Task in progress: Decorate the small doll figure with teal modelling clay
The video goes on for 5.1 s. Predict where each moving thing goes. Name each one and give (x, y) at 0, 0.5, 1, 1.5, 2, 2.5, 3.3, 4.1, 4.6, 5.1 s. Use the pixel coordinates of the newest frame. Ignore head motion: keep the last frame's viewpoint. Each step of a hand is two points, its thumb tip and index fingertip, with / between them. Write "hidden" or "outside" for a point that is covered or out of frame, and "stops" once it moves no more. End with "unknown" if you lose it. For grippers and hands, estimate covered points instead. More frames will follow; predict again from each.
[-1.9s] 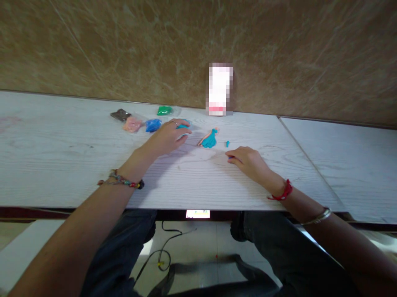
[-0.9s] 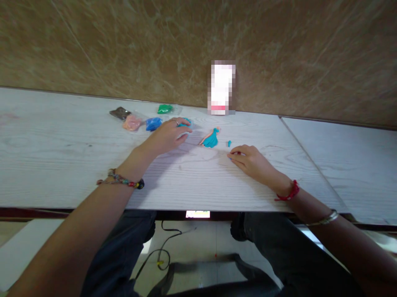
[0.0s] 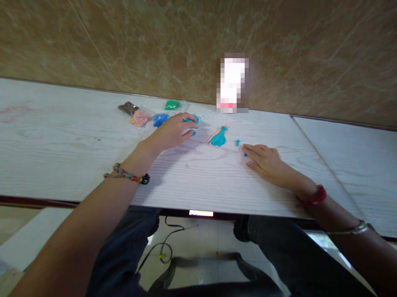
small blue clay piece: (245, 154) (242, 156) (240, 160) (239, 157) (241, 158) (243, 159) hidden (207, 144) stops
left hand: (194, 132)/(198, 131) (194, 132)/(198, 131) (194, 133)/(198, 131) (196, 134)/(200, 133) (194, 132)/(198, 132) (194, 132)/(199, 132) (194, 133)/(199, 132) (198, 138)/(202, 137) (204, 149)/(208, 150) (201, 145)/(205, 148)
right hand: (247, 164)/(239, 153) (243, 156)/(235, 154) (241, 163)/(234, 158) (239, 158)/(233, 160) (242, 164)/(235, 158) (244, 159)/(239, 160) (245, 164)/(235, 162) (211, 147)/(207, 146) (213, 148)/(209, 152) (215, 148)/(211, 152)

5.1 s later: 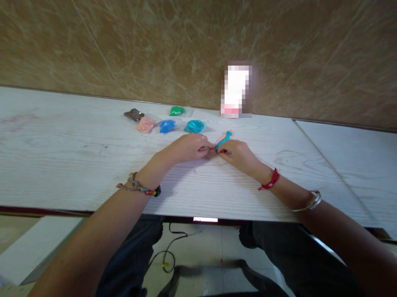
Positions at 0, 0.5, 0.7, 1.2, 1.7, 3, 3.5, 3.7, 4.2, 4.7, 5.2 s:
small blue clay piece: (217, 151) (219, 151) (221, 153) (227, 156) stops
left hand: (207, 150)/(211, 153) (212, 154)/(215, 157) (211, 154)/(214, 158) (206, 149)/(211, 151) (210, 152)/(212, 154) (207, 150)/(209, 152) (208, 150)/(209, 153) (209, 150)/(211, 152) (206, 146)/(207, 149) (162, 118)/(163, 122) (173, 130)/(171, 120)
right hand: (221, 152)/(217, 157) (225, 153)/(220, 154) (224, 155)/(218, 158) (227, 155)/(219, 153) (223, 155)/(217, 153) (227, 157)/(219, 154) (228, 156)/(219, 150) (231, 145)/(226, 141) (225, 129)/(230, 131) (202, 125)/(199, 124) (187, 118)/(183, 119)

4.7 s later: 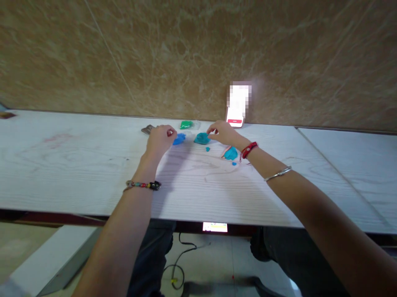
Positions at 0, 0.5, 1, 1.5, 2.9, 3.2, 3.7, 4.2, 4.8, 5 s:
plastic bag of blue clay: (179, 139) (180, 139) (181, 132) (183, 130) (182, 130) (181, 136) (183, 136) hidden hidden hidden
small blue clay piece: hidden hidden hidden hidden (215, 120) hidden hidden hidden hidden (246, 176)
left hand: (175, 132)/(175, 135) (184, 142)/(182, 133) (187, 137)/(184, 127) (189, 136)/(186, 126) (187, 135)/(184, 123) (187, 140)/(180, 126) (190, 136)/(185, 121) (197, 138)/(196, 125) (198, 138)/(198, 128) (197, 139)/(198, 129)
right hand: (210, 136)/(207, 136) (196, 131)/(192, 132) (196, 128)/(191, 127) (197, 127)/(192, 125) (211, 119)/(210, 127) (237, 151)/(240, 152) (234, 166)/(234, 168) (229, 175)/(231, 175) (249, 183)/(242, 179) (250, 183)/(242, 175)

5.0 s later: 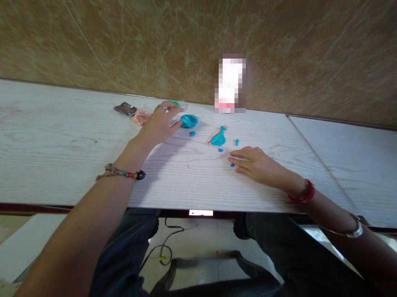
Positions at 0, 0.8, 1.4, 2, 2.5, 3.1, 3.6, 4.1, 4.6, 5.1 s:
small blue clay piece: (232, 164) hidden hidden (228, 163) (225, 162) (227, 169) (227, 167) (226, 165) (220, 159) (222, 155)
left hand: (181, 122)/(182, 111) (180, 122)/(183, 114) (180, 123)/(184, 115) (180, 123)/(183, 115) (180, 124)/(184, 117) (182, 123)/(183, 117) (183, 123)/(183, 118) (180, 124)/(183, 117) (180, 123)/(184, 118) (188, 125)/(194, 122)
right hand: (235, 171)/(228, 163) (232, 175)/(225, 169) (236, 171)/(229, 169) (232, 166)/(226, 164) (232, 168)/(226, 165) (229, 169)/(225, 167) (228, 174)/(224, 171) (227, 166)/(223, 164) (221, 160)/(218, 161) (224, 148)/(217, 148)

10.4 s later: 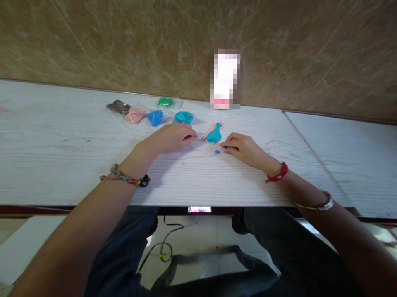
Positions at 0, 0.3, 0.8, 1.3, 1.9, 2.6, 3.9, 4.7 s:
small doll figure in teal clay dress: (214, 134) (214, 134) (214, 134) (214, 134) (214, 134) (214, 134) (223, 125) (225, 136)
left hand: (194, 137)/(196, 140) (193, 138)/(195, 141) (193, 138)/(195, 140) (193, 138)/(196, 141) (193, 139)/(197, 140) (212, 126)/(209, 127) (221, 115)/(217, 107) (222, 137)/(225, 123)
right hand: (224, 149)/(217, 148) (225, 149)/(220, 151) (228, 150)/(221, 151) (224, 151)/(220, 152) (224, 151)/(220, 153) (222, 118)/(230, 118) (223, 129)/(220, 119) (224, 139)/(225, 133)

